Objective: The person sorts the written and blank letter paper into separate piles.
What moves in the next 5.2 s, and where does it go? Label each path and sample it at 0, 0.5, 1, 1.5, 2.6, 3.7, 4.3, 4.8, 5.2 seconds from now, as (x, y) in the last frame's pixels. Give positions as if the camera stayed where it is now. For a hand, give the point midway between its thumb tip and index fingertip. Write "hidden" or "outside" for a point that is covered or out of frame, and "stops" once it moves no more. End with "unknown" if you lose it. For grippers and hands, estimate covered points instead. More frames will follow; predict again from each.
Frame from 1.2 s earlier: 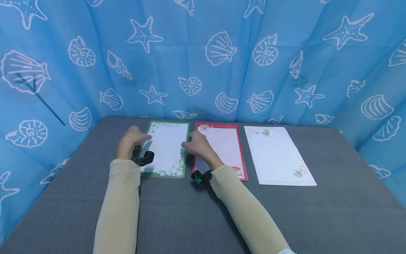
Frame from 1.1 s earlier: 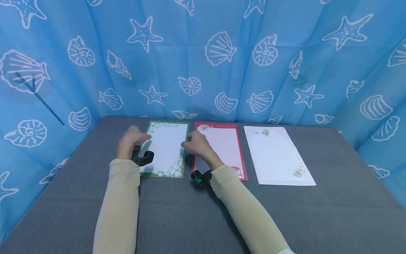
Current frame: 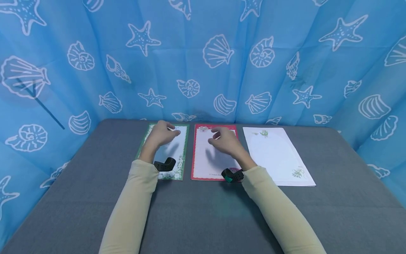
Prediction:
blank red-bordered letter paper: (216, 152) (216, 152) (217, 152) (217, 151) (217, 151) (239, 145) (266, 149) (272, 154) (272, 155)
left hand: (181, 130) (196, 134) (200, 140) (202, 149) (200, 141) (221, 138) (244, 141) (250, 152) (253, 154)
right hand: (214, 136) (232, 137) (239, 144) (238, 146) (240, 138) (264, 132) (287, 137) (298, 143) (299, 148)

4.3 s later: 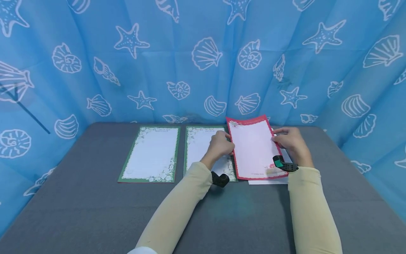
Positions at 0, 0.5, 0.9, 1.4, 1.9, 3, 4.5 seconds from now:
blank red-bordered letter paper: (255, 148) (261, 153) (261, 154) (262, 154) (265, 154) stops
left hand: (234, 141) (240, 152) (243, 154) (243, 152) (225, 138) (191, 144) (192, 141)
right hand: (276, 136) (286, 142) (287, 146) (286, 145) (270, 138) (232, 143) (229, 140)

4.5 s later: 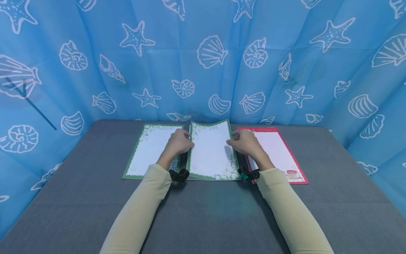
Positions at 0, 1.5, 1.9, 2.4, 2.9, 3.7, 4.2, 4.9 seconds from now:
green-bordered letter paper: (211, 150) (202, 147) (185, 144) (166, 150) (161, 150) (158, 150) stops
left hand: (196, 139) (186, 134) (169, 130) (154, 134) (146, 138) (143, 137) (152, 136) (187, 131)
right hand: (233, 139) (222, 133) (208, 132) (190, 136) (187, 139) (184, 141) (190, 137) (220, 135)

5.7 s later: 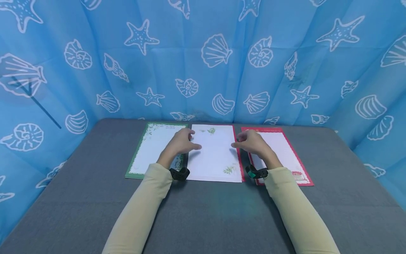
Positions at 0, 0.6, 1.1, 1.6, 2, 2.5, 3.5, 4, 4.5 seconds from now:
white floral letter paper: (214, 152) (215, 152) (216, 151) (218, 152) (231, 150) (253, 150) (269, 154) stops
left hand: (202, 139) (202, 140) (200, 140) (199, 138) (209, 138) (229, 141) (249, 151) (254, 146) (253, 145)
right hand: (239, 141) (238, 144) (238, 142) (239, 137) (251, 135) (273, 136) (292, 145) stops

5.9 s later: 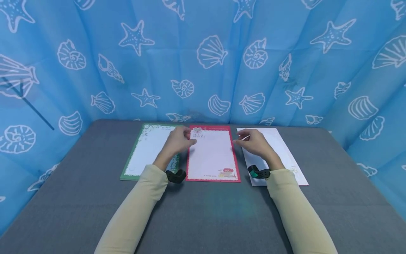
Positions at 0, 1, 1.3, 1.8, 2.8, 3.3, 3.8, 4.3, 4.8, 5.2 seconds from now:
written red-bordered letter paper: (212, 152) (212, 152) (212, 152) (212, 152) (212, 147) (214, 143) (202, 139) (175, 143) (163, 150) (159, 151)
left hand: (198, 136) (197, 149) (194, 149) (196, 148) (195, 149) (194, 138) (183, 129) (158, 132) (146, 141) (141, 141)
right hand: (240, 138) (234, 146) (234, 145) (234, 144) (237, 139) (240, 133) (229, 127) (202, 134) (189, 143) (185, 144)

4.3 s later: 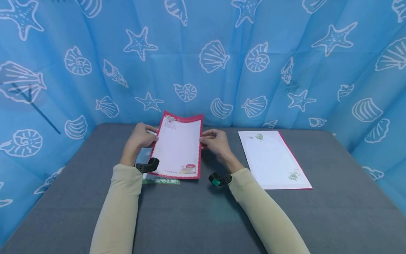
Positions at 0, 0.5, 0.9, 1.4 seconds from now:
written red-bordered letter paper: (178, 146) (166, 153) (162, 154) (159, 154)
left hand: (162, 135) (149, 144) (145, 144) (145, 146)
right hand: (205, 137) (192, 146) (188, 147) (184, 150)

